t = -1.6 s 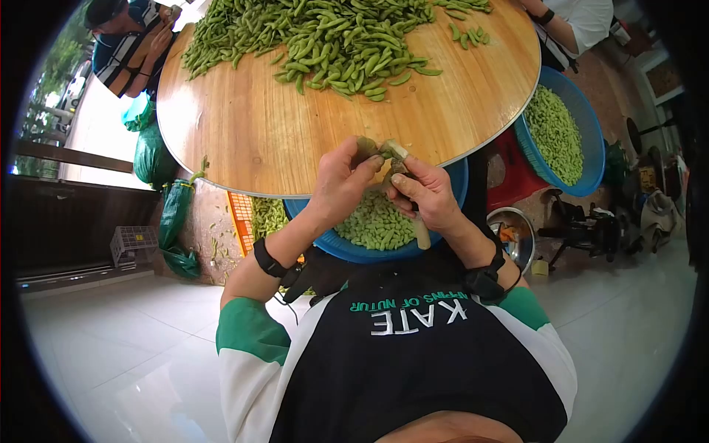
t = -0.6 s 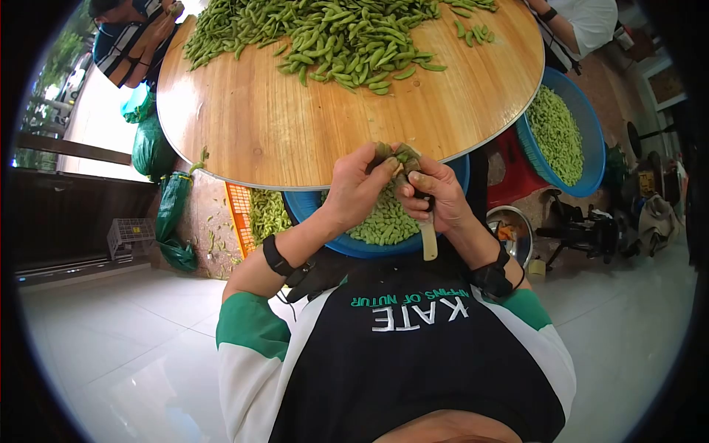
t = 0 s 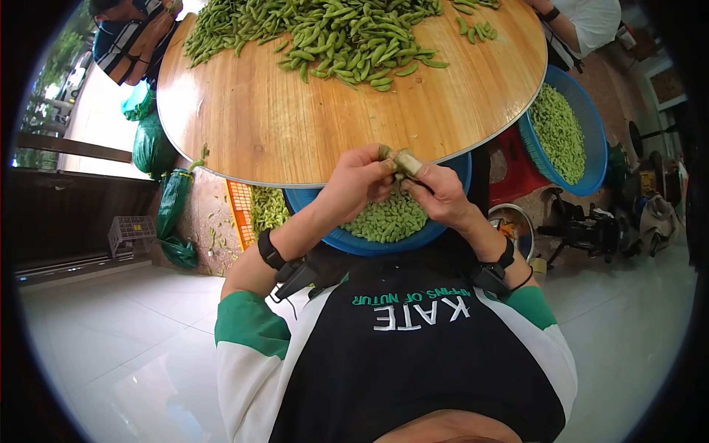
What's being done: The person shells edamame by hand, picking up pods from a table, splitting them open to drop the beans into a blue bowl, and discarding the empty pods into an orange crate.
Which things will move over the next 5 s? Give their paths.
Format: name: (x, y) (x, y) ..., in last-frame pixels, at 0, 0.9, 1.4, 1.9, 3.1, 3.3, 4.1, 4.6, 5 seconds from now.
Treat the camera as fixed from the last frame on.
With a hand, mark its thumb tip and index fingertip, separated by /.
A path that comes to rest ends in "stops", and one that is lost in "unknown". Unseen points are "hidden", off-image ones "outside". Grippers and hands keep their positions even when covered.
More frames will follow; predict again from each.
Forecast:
small knife with cream handle: hidden hidden (423, 208) (424, 215) (423, 233) (420, 236) (416, 214) hidden hidden
green edamame pod: hidden hidden (330, 94) (391, 142) (395, 153) (393, 148) (402, 156) (382, 181) (375, 187)
left hand: (392, 160)/(394, 169) (301, 76)/(290, 77) (323, 100)/(323, 104) (379, 148)/(380, 155) (385, 168)/(381, 162) (383, 161)/(377, 158) (390, 172)/(385, 171) (367, 201)/(369, 195) (370, 199)/(366, 200)
right hand: (404, 185)/(396, 160) (407, 172)/(400, 155) (405, 158)/(386, 138) (408, 164)/(384, 140) (412, 161)/(389, 149) (410, 159)/(394, 153) (403, 163)/(402, 150) (389, 182)/(390, 169) (389, 202)/(386, 185)

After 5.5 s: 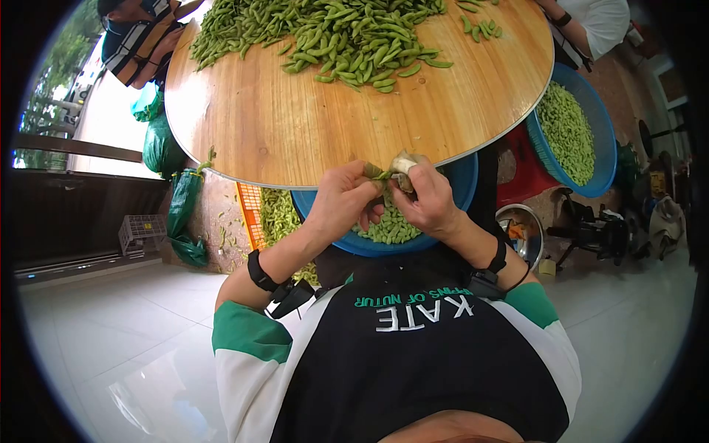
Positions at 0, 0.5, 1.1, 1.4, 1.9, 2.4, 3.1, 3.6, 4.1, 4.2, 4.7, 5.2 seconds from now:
green edamame pod: (383, 176) (385, 180) (305, 234) hidden hidden hidden hidden hidden hidden hidden hidden hidden
green edamame pod: hidden hidden hidden hidden (314, 97) (388, 145) (391, 151) (393, 144) (397, 160) (396, 163) (308, 235) hidden
left hand: (377, 184)/(384, 185) (381, 190)/(385, 196) (293, 231)/(282, 227) (316, 104)/(313, 95) (309, 97)/(302, 91) (382, 157)/(383, 154) (378, 157)/(386, 158) (385, 159)/(379, 160) (388, 166)/(376, 169) (391, 170)/(379, 172) (291, 244)/(295, 235) (309, 51)/(297, 64)
right hand: (398, 187)/(402, 167) (395, 193)/(397, 177) (404, 211)/(394, 202) (398, 207)/(391, 196) (412, 176)/(396, 158) (402, 168)/(384, 151) (412, 171)/(390, 160) (410, 163)/(390, 142) (403, 168)/(401, 149) (404, 170)/(405, 154) (403, 197)/(400, 187) (414, 183)/(402, 159)

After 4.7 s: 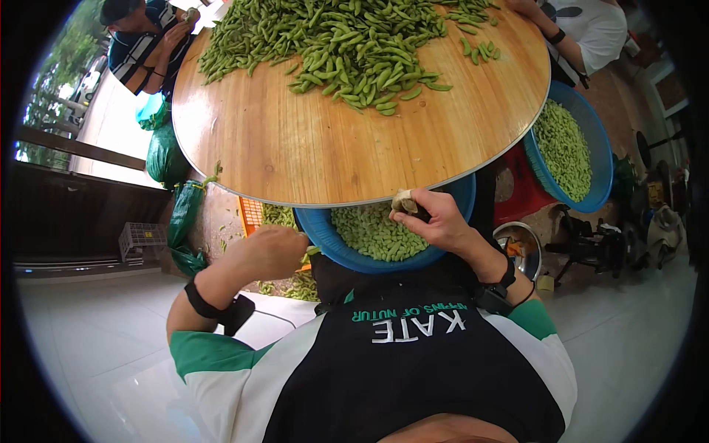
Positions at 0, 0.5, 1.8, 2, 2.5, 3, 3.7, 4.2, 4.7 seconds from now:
small knife with cream handle: (433, 234) (436, 232) (428, 240) (430, 240) (424, 238) (428, 237) (431, 249) (427, 224) (422, 232)
green edamame pod: hidden hidden (400, 165) (406, 159) (404, 156) (399, 187) (370, 211) hidden hidden
green edamame pod: hidden hidden (313, 93) (313, 93) (313, 93) (313, 93) (313, 93) (305, 86) (379, 151)
left hand: (295, 259)/(298, 250) (315, 72)/(304, 84) (384, 171)/(386, 171) (393, 165)/(393, 167) (389, 158)/(391, 168) (385, 191)/(385, 189) (355, 224)/(355, 216) (313, 92)/(301, 94) (369, 157)/(372, 157)
right hand: (403, 216)/(401, 206) (414, 203)/(402, 180) (420, 181)/(396, 166) (426, 173)/(404, 163) (422, 172)/(405, 164) (406, 195)/(400, 179) (395, 210)/(389, 192) (415, 173)/(405, 162) (407, 169)/(388, 155)

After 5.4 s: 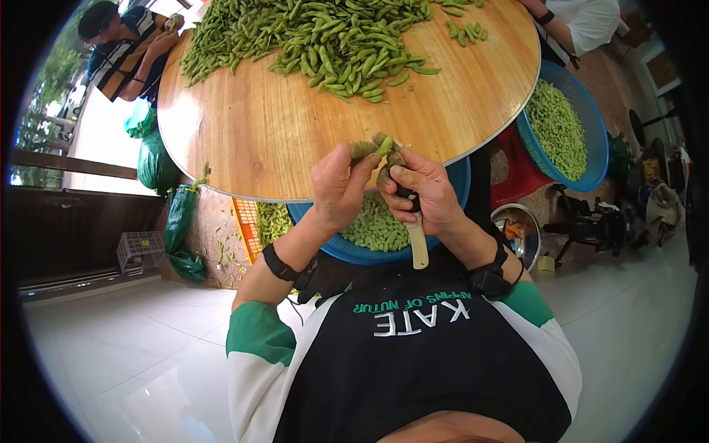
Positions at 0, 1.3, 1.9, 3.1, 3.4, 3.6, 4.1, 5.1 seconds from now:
small knife with cream handle: (415, 234) hidden hidden (438, 222) (427, 221) (428, 230) stops
green edamame pod: (383, 147) (388, 173) (383, 190) hidden hidden hidden hidden hidden
green edamame pod: hidden hidden hidden hidden (378, 137) (389, 150) (391, 162) (394, 164)
left hand: (374, 159)/(369, 154) (389, 181)/(384, 178) (375, 192)/(379, 184) (306, 78)/(298, 83) (364, 146)/(368, 146) (376, 159)/(378, 159) (374, 165)/(381, 161) (385, 171)/(391, 181)
right hand: (400, 167)/(380, 153) (401, 178)/(400, 156) (398, 199)/(400, 188) (412, 178)/(398, 166) (405, 162)/(386, 152) (408, 175)/(388, 168) (410, 179)/(387, 162) (408, 180)/(398, 169)

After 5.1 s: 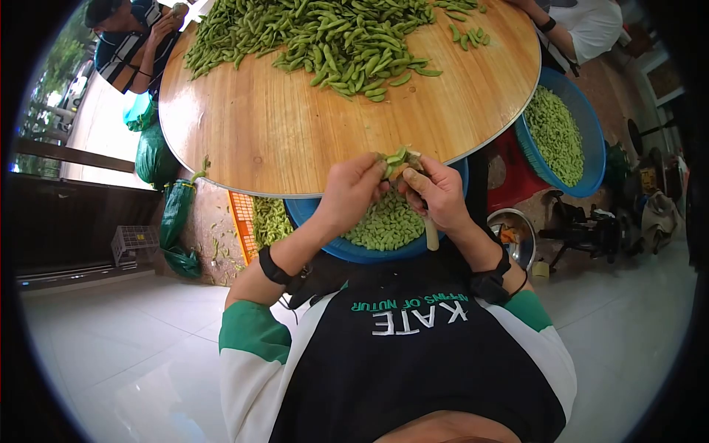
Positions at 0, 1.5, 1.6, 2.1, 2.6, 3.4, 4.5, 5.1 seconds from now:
small knife with cream handle: (429, 226) hidden hidden hidden (425, 210) (422, 223) (429, 225) hidden
green edamame pod: (394, 162) (389, 200) (373, 203) hidden hidden hidden hidden hidden
green edamame pod: hidden hidden hidden hidden (383, 111) (396, 144) (396, 151) (388, 191)
left hand: (386, 167)/(390, 178) (385, 216)/(388, 194) (365, 221)/(366, 210) (336, 59)/(317, 64) (370, 117)/(373, 124) (380, 153)/(380, 150) (385, 166)/(387, 166) (383, 199)/(382, 195)
right hand: (408, 177)/(398, 166) (404, 196)/(402, 190) (395, 200)/(393, 194) (396, 195)/(386, 175) (416, 149)/(396, 130) (410, 161)/(390, 143) (399, 168)/(400, 148) (400, 194)/(398, 179)

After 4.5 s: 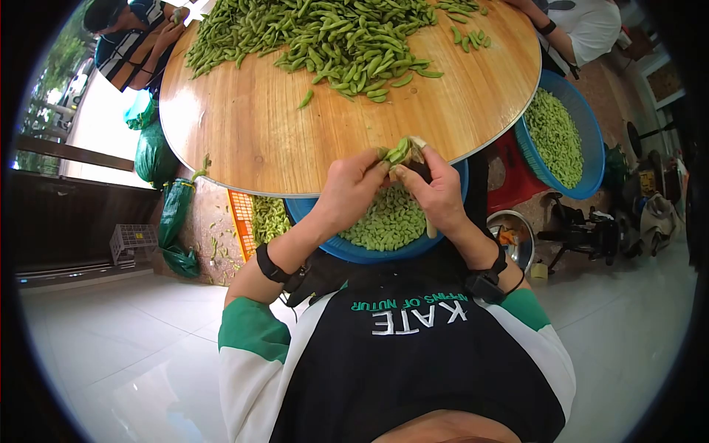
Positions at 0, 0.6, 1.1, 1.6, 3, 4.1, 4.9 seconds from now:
green edamame pod: (398, 152) (389, 191) (388, 195) hidden hidden hidden hidden
green edamame pod: hidden hidden hidden hidden (391, 154) (393, 166) (367, 195)
left hand: (387, 166)/(388, 166) (383, 199)/(383, 196) (387, 207)/(385, 201) (292, 113)/(285, 108) (377, 160)/(381, 159) (383, 177)/(375, 183) (355, 203)/(348, 208)
right hand: (401, 169)/(402, 149) (401, 194)/(399, 179) (401, 202)/(399, 184) (381, 212)/(390, 193) (405, 177)/(385, 154) (401, 176)/(401, 151) (379, 201)/(383, 181)

